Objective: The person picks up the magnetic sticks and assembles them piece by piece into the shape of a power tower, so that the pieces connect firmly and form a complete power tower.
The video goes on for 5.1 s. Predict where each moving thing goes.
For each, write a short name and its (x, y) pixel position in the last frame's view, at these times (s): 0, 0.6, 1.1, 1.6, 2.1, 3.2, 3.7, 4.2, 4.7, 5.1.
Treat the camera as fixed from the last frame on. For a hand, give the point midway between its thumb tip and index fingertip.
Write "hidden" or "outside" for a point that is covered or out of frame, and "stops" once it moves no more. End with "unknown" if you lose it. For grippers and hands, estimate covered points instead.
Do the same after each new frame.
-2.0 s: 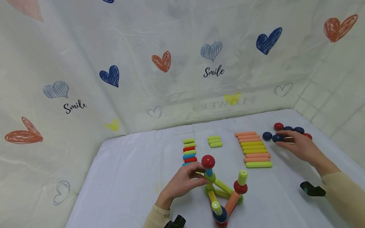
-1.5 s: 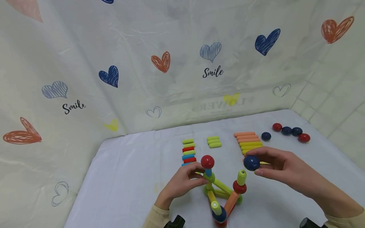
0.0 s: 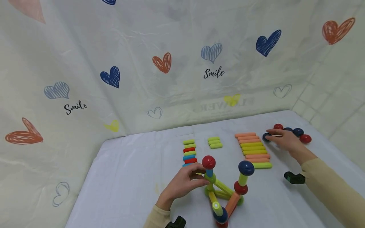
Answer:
dark blue magnetic ball: (246, 168) (246, 168) (246, 168) (246, 168) (246, 168) (246, 168) (239, 174) (243, 172) stops
dark blue magnetic ball: (267, 137) (267, 130) (233, 176) (230, 192) (214, 202) (224, 201) stops
left hand: (214, 177) (214, 178) (214, 178) (214, 178) (214, 178) (214, 178) (214, 178) (214, 178) (207, 178) (216, 200)
right hand: (272, 134) (272, 129) (240, 174) (237, 191) (220, 202) (233, 200) (246, 171) (247, 174) (249, 173) (253, 172)

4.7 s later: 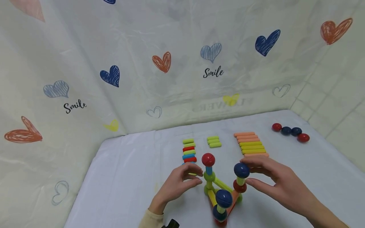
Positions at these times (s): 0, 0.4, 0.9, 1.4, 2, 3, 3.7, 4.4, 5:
magnetic stick tower structure: (221, 192) (221, 192) (222, 192) (222, 192) (222, 192) (222, 192) (221, 193) (218, 195) (213, 197)
dark blue magnetic ball: (242, 170) (242, 170) (242, 170) (242, 170) (242, 170) (242, 170) (242, 170) (235, 171) (226, 170)
dark blue magnetic ball: (224, 198) (224, 198) (224, 198) (224, 198) (224, 198) (224, 198) (224, 198) (227, 210) (228, 212)
left hand: (207, 177) (216, 198) (223, 205) (226, 211) (226, 212) (215, 196) (216, 179) (213, 186) (204, 195)
right hand: (249, 171) (253, 170) (255, 171) (257, 168) (264, 168) (266, 172) (267, 171) (271, 160) (228, 149)

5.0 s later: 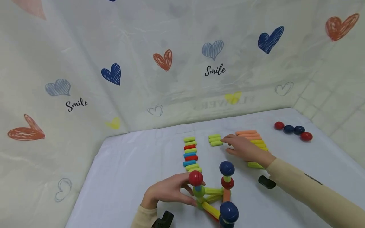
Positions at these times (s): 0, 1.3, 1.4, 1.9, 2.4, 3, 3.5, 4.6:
short lime green stick: (216, 143) (221, 147) (224, 146) (243, 184) (234, 198) (229, 197) stops
right hand: (230, 148) (225, 149) (228, 149) (247, 180) (241, 192) (238, 196) (237, 199) (233, 188)

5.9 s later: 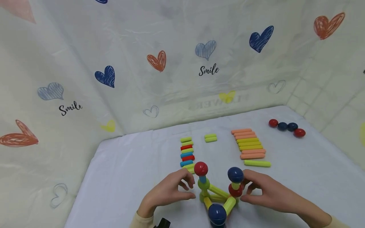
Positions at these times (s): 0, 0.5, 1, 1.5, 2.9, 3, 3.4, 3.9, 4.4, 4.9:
magnetic stick tower structure: (218, 195) (218, 195) (219, 195) (208, 199) stops
dark blue magnetic ball: (236, 175) (236, 175) (239, 178) (226, 195) stops
dark blue magnetic ball: (217, 213) (217, 213) (219, 210) (189, 197) stops
short lime green stick: (229, 205) (229, 205) (229, 203) (208, 208) stops
short lime green stick: (211, 139) (211, 139) (211, 139) (211, 139) (218, 155) (219, 160) (219, 181) (216, 188) (215, 189) (214, 191)
left hand: (200, 192) (218, 223) (221, 223) (195, 211) (196, 208) (196, 207) (196, 207) (195, 201) (210, 177) (211, 178)
right hand: (242, 191) (240, 189) (241, 191) (238, 200) (223, 157) (223, 163) (226, 182) (223, 188) stops

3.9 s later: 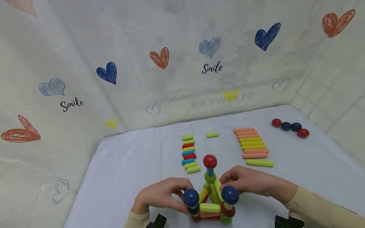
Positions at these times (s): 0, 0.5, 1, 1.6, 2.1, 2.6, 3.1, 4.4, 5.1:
dark blue magnetic ball: (191, 198) (191, 198) (191, 198) (191, 198) (191, 198) (191, 198) (191, 198) (193, 186) (193, 178)
short lime green stick: (210, 208) (210, 208) (210, 208) (210, 208) (210, 208) (210, 208) (210, 208) (211, 204) (208, 199)
short lime green stick: (213, 135) (213, 135) (213, 135) (213, 135) (213, 135) (212, 135) (212, 143) (210, 162) (209, 172)
left hand: (197, 201) (213, 176) (213, 178) (208, 178) (197, 207) (200, 207) (200, 207) (200, 198) (200, 190)
right hand: (225, 188) (225, 188) (223, 189) (226, 179) (220, 178) (218, 138) (219, 144) (215, 162) (213, 170)

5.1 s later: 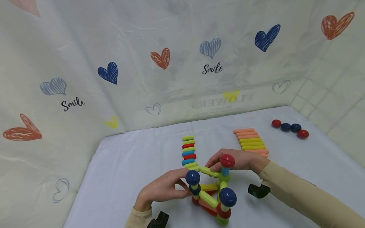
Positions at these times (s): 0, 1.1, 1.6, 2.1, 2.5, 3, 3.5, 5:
magnetic stick tower structure: (213, 193) (216, 186) (217, 187) (217, 187) (218, 185) (213, 182) (213, 182) (204, 188)
dark blue magnetic ball: (228, 197) (211, 189) (211, 189) (210, 190) (203, 180) (196, 166) (196, 166) (187, 178)
dark blue magnetic ball: (193, 177) (200, 156) (202, 157) (202, 157) (208, 150) (213, 144) (213, 144) (201, 151)
short lime green stick: (208, 199) (204, 179) (206, 179) (206, 179) (208, 172) (207, 169) (207, 169) (197, 177)
short lime green stick: (224, 186) (223, 190) (223, 191) (224, 191) (218, 189) (212, 182) (212, 182) (204, 190)
short lime green stick: (209, 172) (217, 175) (218, 176) (218, 176) (221, 175) (220, 171) (219, 172) (210, 178)
left hand: (200, 189) (204, 169) (204, 180) (215, 207) (209, 198) (203, 186) (207, 187) (199, 195)
right hand: (213, 170) (221, 172) (224, 170) (236, 186) (237, 191) (234, 189) (242, 162) unknown

